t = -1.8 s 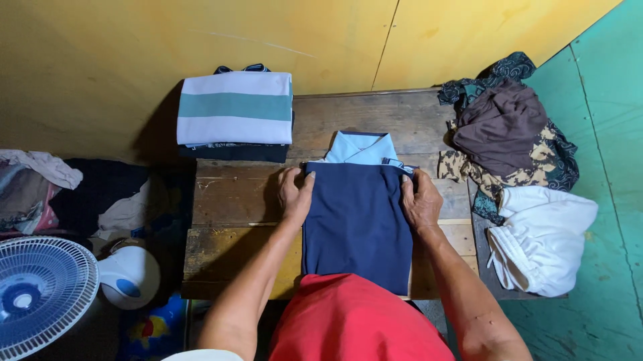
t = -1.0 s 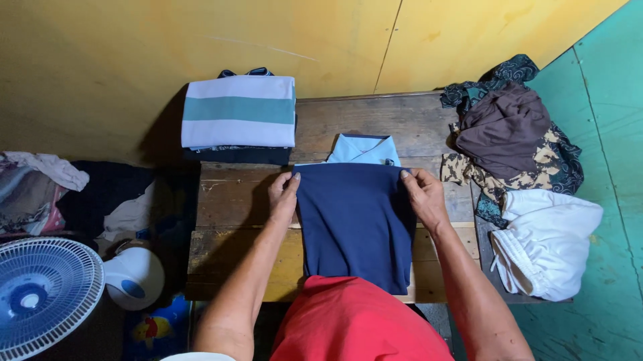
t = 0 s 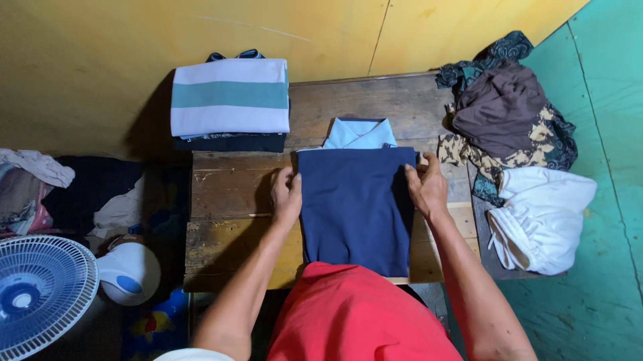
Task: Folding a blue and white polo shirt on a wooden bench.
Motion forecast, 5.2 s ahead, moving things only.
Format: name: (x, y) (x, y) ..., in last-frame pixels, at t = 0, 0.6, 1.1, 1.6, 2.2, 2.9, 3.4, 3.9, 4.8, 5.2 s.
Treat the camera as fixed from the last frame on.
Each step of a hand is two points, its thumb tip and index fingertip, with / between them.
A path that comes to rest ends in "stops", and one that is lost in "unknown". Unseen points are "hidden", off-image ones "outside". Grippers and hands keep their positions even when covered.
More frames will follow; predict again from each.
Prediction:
navy polo shirt with light blue collar: (357, 199) (354, 198) (350, 182) (351, 172) (353, 173) (355, 182) (352, 186) stops
left hand: (300, 175)/(292, 170) (318, 262)/(306, 234) (323, 227)/(312, 204) (312, 238)/(299, 228) (306, 234)/(301, 237) (308, 253)/(303, 252) (305, 254)/(302, 251) (357, 229)/(348, 203) (354, 230)/(337, 199) (349, 206)/(332, 181)
right hand: (407, 167)/(423, 156) (377, 258)/(390, 232) (373, 233)/(383, 209) (411, 238)/(414, 229) (409, 236)/(409, 242) (408, 248)/(412, 248) (407, 246)/(414, 251) (362, 219)/(368, 196) (374, 165)/(389, 147) (374, 167)/(390, 146)

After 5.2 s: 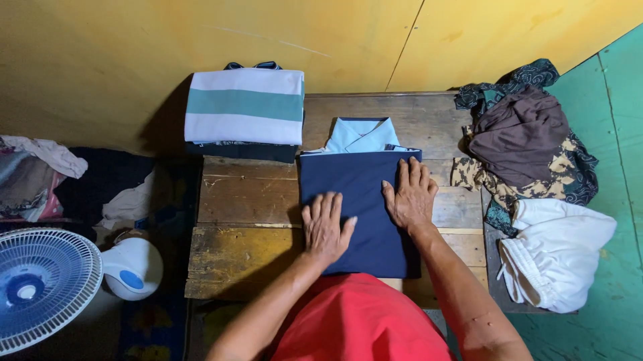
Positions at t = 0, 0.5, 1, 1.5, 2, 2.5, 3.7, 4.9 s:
left hand: (355, 220)/(340, 194) (338, 188)/(323, 166) (349, 210)/(338, 184) (336, 224)/(326, 200) (336, 223)/(326, 201) (336, 223)/(326, 201) (336, 222)/(325, 202) (337, 247)/(329, 222)
right hand: (384, 182)/(401, 162) (383, 182)/(400, 163) (382, 182)/(400, 162) (384, 180)/(399, 161) (349, 207)/(356, 183) (388, 183)/(404, 164) (385, 225)/(400, 202) (344, 252)/(349, 223)

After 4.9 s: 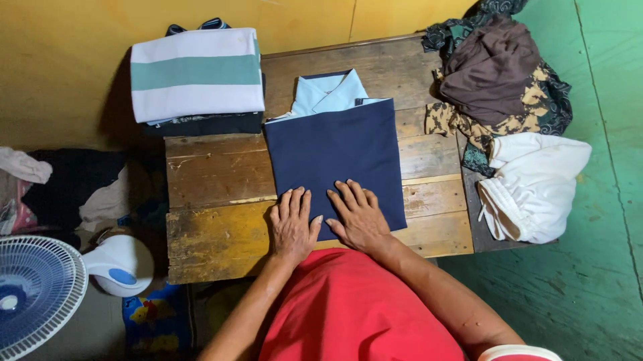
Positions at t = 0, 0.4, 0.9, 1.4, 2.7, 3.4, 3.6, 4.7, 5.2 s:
left hand: (319, 215)/(309, 191) (317, 217)/(305, 193) (316, 219)/(303, 196) (316, 215)/(302, 195) (328, 207)/(320, 184) (314, 204)/(317, 185) (313, 203)/(313, 184) (314, 253)/(304, 231) (312, 250)/(304, 229)
right hand: (326, 220)/(328, 190) (375, 206)/(386, 179) (345, 203)/(353, 174) (370, 187)/(384, 162) (369, 186)/(382, 162) (326, 206)/(325, 181) (340, 201)/(344, 176) (395, 242)/(394, 227) (403, 233)/(395, 220)

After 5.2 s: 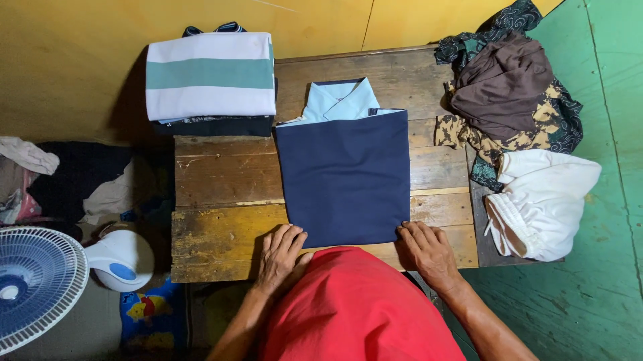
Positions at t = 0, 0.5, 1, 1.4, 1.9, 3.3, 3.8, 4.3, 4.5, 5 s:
navy polo shirt with light blue collar: (344, 168) (343, 168) (343, 182) (341, 181) (338, 175) (343, 175) (341, 167) (341, 165) (336, 164) (340, 169)
left hand: (314, 253)/(307, 232) (319, 241)/(311, 220) (293, 249)/(304, 240) (296, 203)/(300, 188) (279, 181)/(282, 177) (303, 189)/(300, 186) (283, 169)/(280, 168) stops
right hand: (405, 240)/(398, 226) (404, 236)/(401, 225) (409, 260)/(405, 246) (409, 206)/(410, 200) (387, 178)/(390, 180) (391, 166)/(392, 168) (386, 151)/(394, 158) (386, 147)/(395, 149) (358, 150)/(369, 130) (338, 168)/(351, 142)

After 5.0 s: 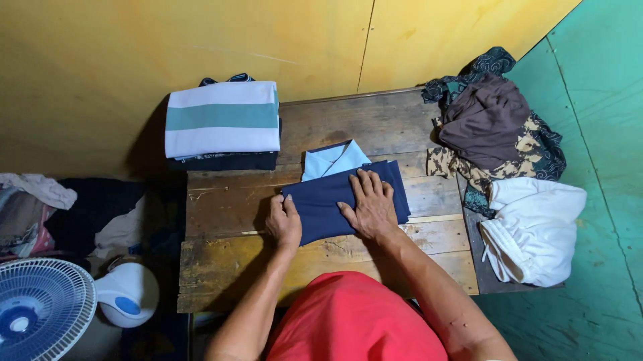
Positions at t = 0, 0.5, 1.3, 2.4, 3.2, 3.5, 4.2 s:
navy polo shirt with light blue collar: (343, 195) (343, 195) (343, 195) (343, 195) (343, 195) (339, 206) (333, 206)
left hand: (288, 197)/(284, 199) (345, 207)/(336, 188) (333, 226)/(327, 202) (317, 217)/(302, 196) (302, 227)/(267, 212) (300, 223)/(276, 210) (301, 219)/(278, 206)
right hand: (340, 200)/(352, 176) (345, 204)/(351, 178) (329, 223)/(332, 196) (325, 224)/(332, 199) (369, 204)/(400, 182) (368, 208)/(400, 184) (361, 213)/(382, 201)

